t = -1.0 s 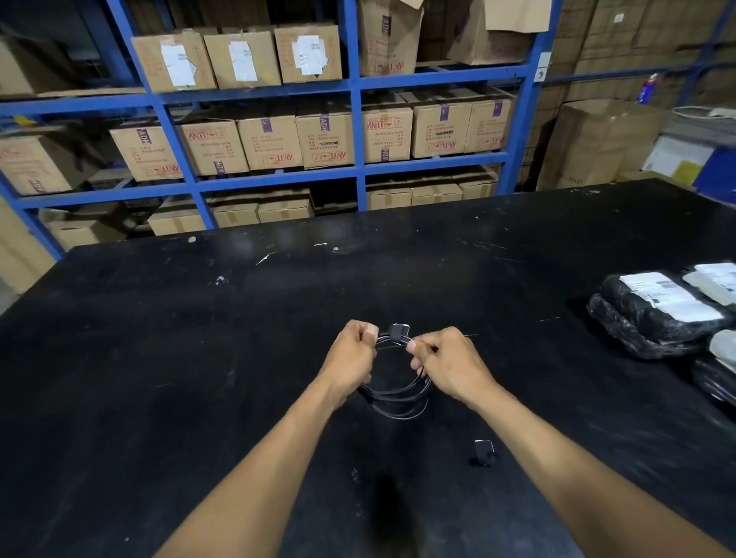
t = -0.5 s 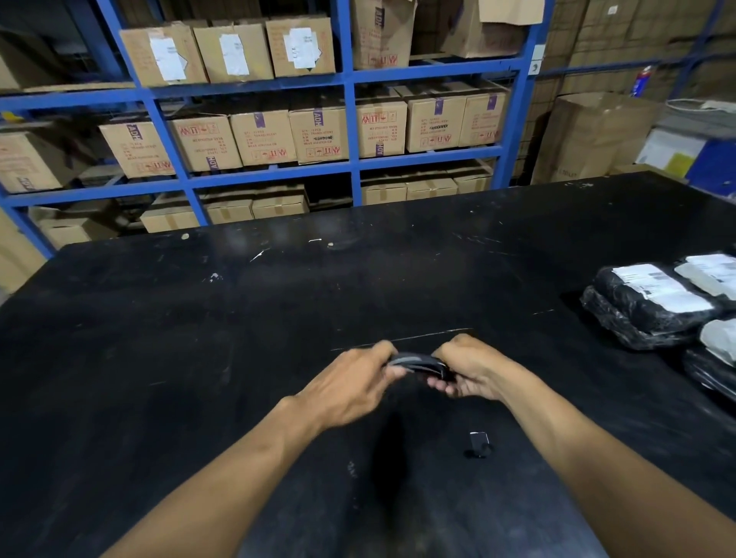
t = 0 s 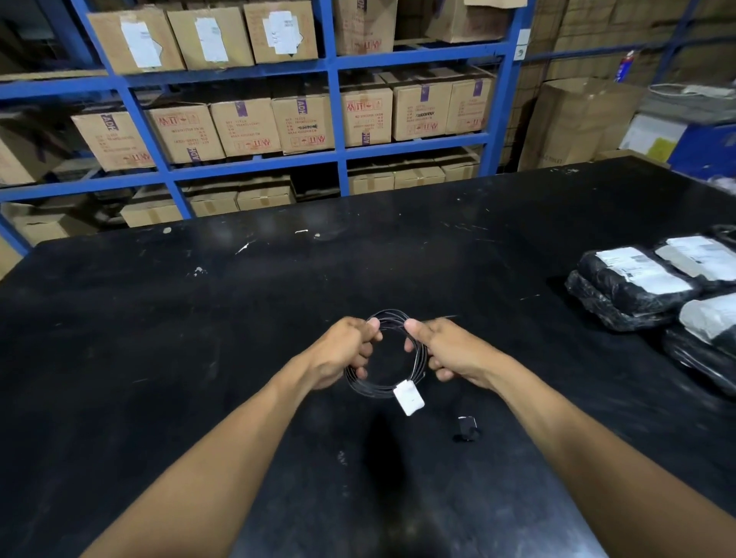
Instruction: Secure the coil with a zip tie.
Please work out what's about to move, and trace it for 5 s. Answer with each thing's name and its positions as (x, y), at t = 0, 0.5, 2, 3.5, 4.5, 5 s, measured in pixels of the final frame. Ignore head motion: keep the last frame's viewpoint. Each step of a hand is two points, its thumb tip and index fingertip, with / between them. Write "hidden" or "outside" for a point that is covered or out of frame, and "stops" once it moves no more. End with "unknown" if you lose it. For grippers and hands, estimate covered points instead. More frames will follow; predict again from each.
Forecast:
coiled black cable with white tag: (388, 353) (400, 370) (397, 358) (406, 370) (310, 359) (309, 366)
black binder clip: (467, 429) (467, 429) (406, 335) (410, 335) (299, 319) (301, 331)
left hand: (377, 320)/(378, 339) (373, 344)/(386, 339) (370, 329)/(376, 330) (396, 332)/(398, 334) (284, 333)/(295, 333) (280, 370)/(284, 369)
right hand: (404, 317)/(407, 350) (465, 383)/(457, 389) (410, 338)/(407, 331) (408, 314)/(408, 325) (342, 338)/(331, 349) (338, 350)/(333, 358)

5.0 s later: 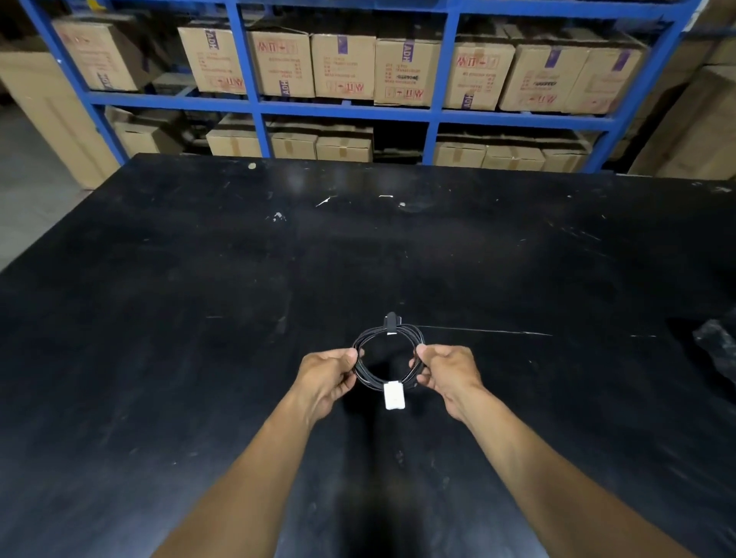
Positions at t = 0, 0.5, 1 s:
coiled black cable with white tag: (388, 358) (372, 301) (378, 283)
black binder clip: (392, 322) (376, 274) (382, 262)
left hand: (356, 353)/(361, 354) (345, 306)/(345, 299) (353, 290)/(355, 283)
right hand: (421, 348)/(414, 355) (399, 298)/(398, 294) (399, 284)/(404, 284)

